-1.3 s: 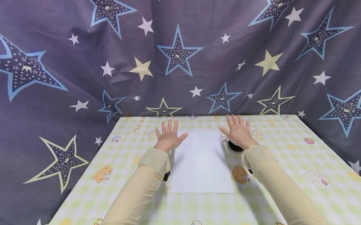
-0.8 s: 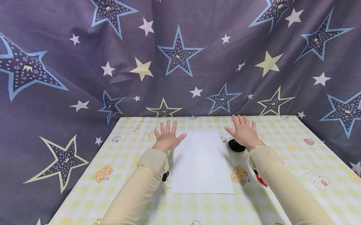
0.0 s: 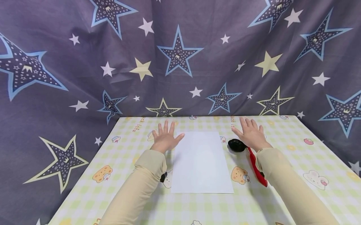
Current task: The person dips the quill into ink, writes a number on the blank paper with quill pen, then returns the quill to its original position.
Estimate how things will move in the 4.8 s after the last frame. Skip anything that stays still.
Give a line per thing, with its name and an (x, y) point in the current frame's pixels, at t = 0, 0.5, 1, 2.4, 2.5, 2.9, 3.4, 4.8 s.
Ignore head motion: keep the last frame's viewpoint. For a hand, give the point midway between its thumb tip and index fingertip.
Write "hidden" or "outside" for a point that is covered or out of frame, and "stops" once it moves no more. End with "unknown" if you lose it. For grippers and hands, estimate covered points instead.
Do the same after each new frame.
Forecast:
red feather quill pen: (255, 166) (255, 166) (255, 166) (255, 166) (255, 166) (255, 166) (255, 166) (248, 159)
right hand: (231, 122) (234, 125) (237, 130) (241, 144) (242, 146) (243, 150) (243, 153) (239, 144)

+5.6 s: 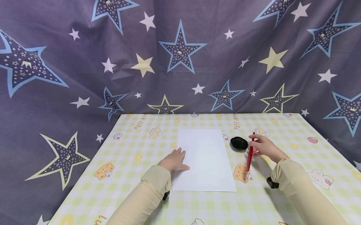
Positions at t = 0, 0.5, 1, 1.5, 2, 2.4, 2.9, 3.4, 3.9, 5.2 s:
red feather quill pen: (250, 153) (252, 145) (259, 123) (263, 126) (269, 131) (269, 133) (267, 133) (265, 134) (262, 133) (262, 130)
right hand: (243, 139) (245, 134) (244, 135) (243, 133) (243, 132) (242, 133) (242, 136) (243, 140) (242, 142) (241, 137)

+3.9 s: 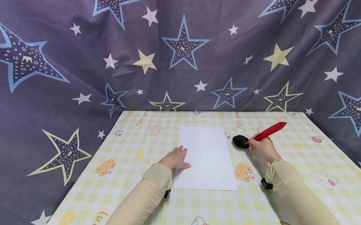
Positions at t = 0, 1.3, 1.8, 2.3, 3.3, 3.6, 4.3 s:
red feather quill pen: (266, 133) (265, 129) (263, 126) (259, 122) (249, 117) (245, 117) (239, 116)
right hand: (245, 141) (244, 136) (242, 133) (239, 129) (229, 124) (226, 123) (221, 123)

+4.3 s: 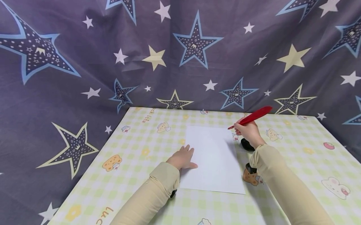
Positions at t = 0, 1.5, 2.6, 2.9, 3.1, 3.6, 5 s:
red feather quill pen: (250, 118) (237, 120) (229, 124) (228, 125) (227, 125) (226, 125) (226, 128)
right hand: (230, 124) (219, 126) (213, 130) (213, 131) (212, 131) (211, 132) (210, 135)

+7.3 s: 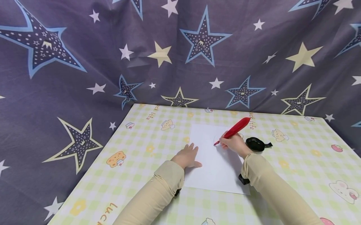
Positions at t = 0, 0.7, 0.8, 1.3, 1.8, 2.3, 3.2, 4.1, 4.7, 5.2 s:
red feather quill pen: (232, 131) (233, 133) (233, 133) (233, 133) (234, 135) (234, 136) (236, 137) (238, 139) (239, 140) (241, 141)
right hand: (216, 139) (216, 141) (216, 142) (216, 142) (217, 144) (217, 145) (219, 147) (221, 149) (223, 150) (225, 150)

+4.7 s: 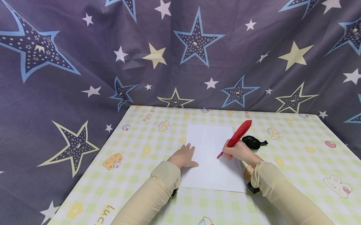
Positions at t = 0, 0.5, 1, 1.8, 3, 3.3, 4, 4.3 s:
red feather quill pen: (235, 139) (237, 139) (239, 140) (242, 140) (247, 139) (248, 138) (250, 136) (250, 135)
right hand: (219, 149) (220, 150) (222, 151) (226, 150) (230, 148) (231, 148) (232, 146) (233, 145)

